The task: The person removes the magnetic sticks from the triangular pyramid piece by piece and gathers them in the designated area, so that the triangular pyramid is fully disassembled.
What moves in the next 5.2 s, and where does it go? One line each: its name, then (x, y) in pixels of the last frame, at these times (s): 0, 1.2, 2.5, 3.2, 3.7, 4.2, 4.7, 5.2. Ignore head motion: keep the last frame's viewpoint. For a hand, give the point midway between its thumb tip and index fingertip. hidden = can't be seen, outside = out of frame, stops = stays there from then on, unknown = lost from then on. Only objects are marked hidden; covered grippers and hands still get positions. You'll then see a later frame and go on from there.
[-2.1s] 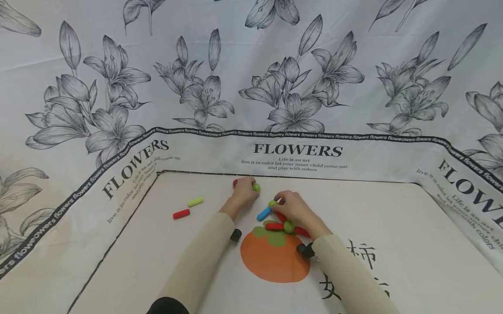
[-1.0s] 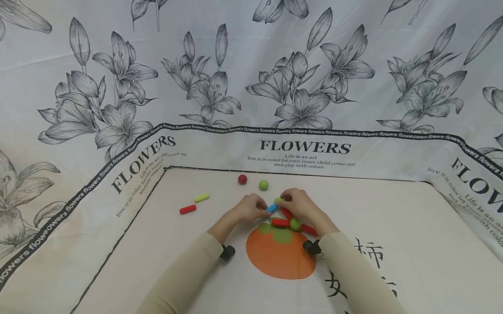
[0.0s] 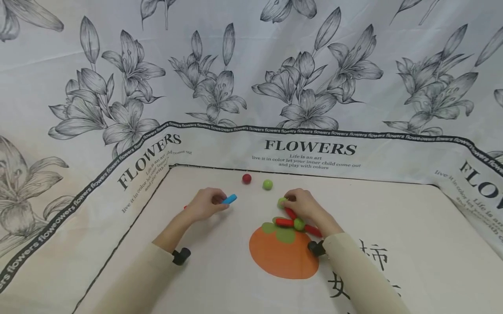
blue magnetic stick: (229, 200) (192, 191) stops
green magnetic ball: (282, 202) (282, 202) (280, 205) (273, 215) (273, 215) (272, 216) (270, 212) (263, 213)
red magnetic stick: (291, 214) (291, 214) (287, 212) (284, 221) stops
red magnetic stick: (284, 222) (284, 222) (286, 225) (287, 236) stops
left hand: (237, 203) (199, 195) (235, 200) (279, 217) (282, 216) (282, 217) (280, 214) (273, 215)
right hand: (290, 200) (290, 200) (292, 214) (291, 223) stops

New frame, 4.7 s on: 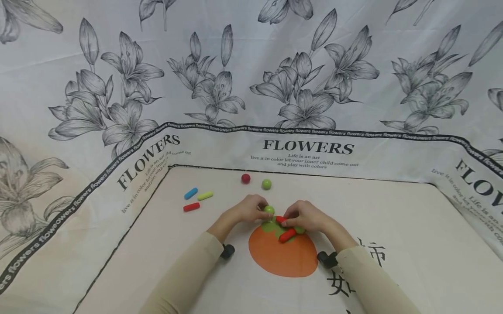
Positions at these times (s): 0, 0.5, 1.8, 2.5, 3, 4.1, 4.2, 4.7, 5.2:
green magnetic ball: (269, 211) (262, 213) (254, 190) stops
left hand: (278, 213) (272, 215) (263, 191) (262, 189) (259, 190) (292, 226) (292, 226) (290, 224) (285, 224)
right hand: (290, 223) (289, 223) (294, 224) (302, 226) stops

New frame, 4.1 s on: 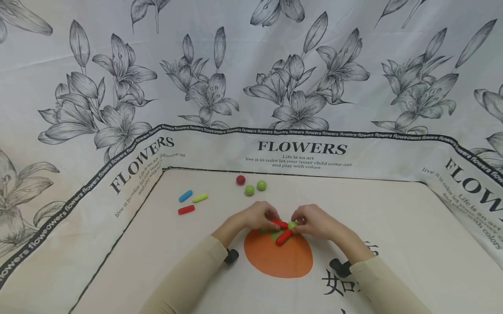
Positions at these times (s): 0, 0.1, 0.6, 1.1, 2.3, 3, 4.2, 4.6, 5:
red magnetic stick: (280, 223) (280, 223) (278, 221) (273, 220) (224, 212) (169, 208) (164, 212) stops
left hand: (287, 226) (287, 226) (285, 225) (280, 224) (232, 216) (179, 210) (170, 216) (187, 209) (249, 224)

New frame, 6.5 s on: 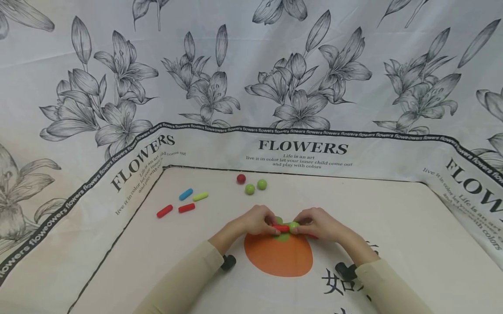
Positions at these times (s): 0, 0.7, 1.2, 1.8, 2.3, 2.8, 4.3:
red magnetic stick: (281, 228) (280, 224) (262, 223) (211, 218) (181, 218) stops
red magnetic stick: hidden (308, 233) (309, 234) (309, 234) (309, 234) (306, 238) (289, 231)
left hand: (286, 231) (285, 229) (268, 227) (217, 221) (189, 222) (188, 223) (286, 236)

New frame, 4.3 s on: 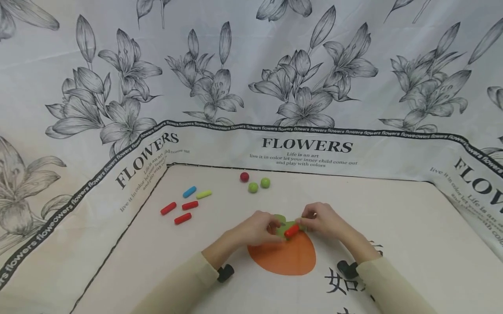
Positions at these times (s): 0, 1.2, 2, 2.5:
red magnetic stick: (292, 230) (286, 224) (231, 206) (211, 205)
left hand: (289, 235) (293, 227) (241, 208) (219, 208)

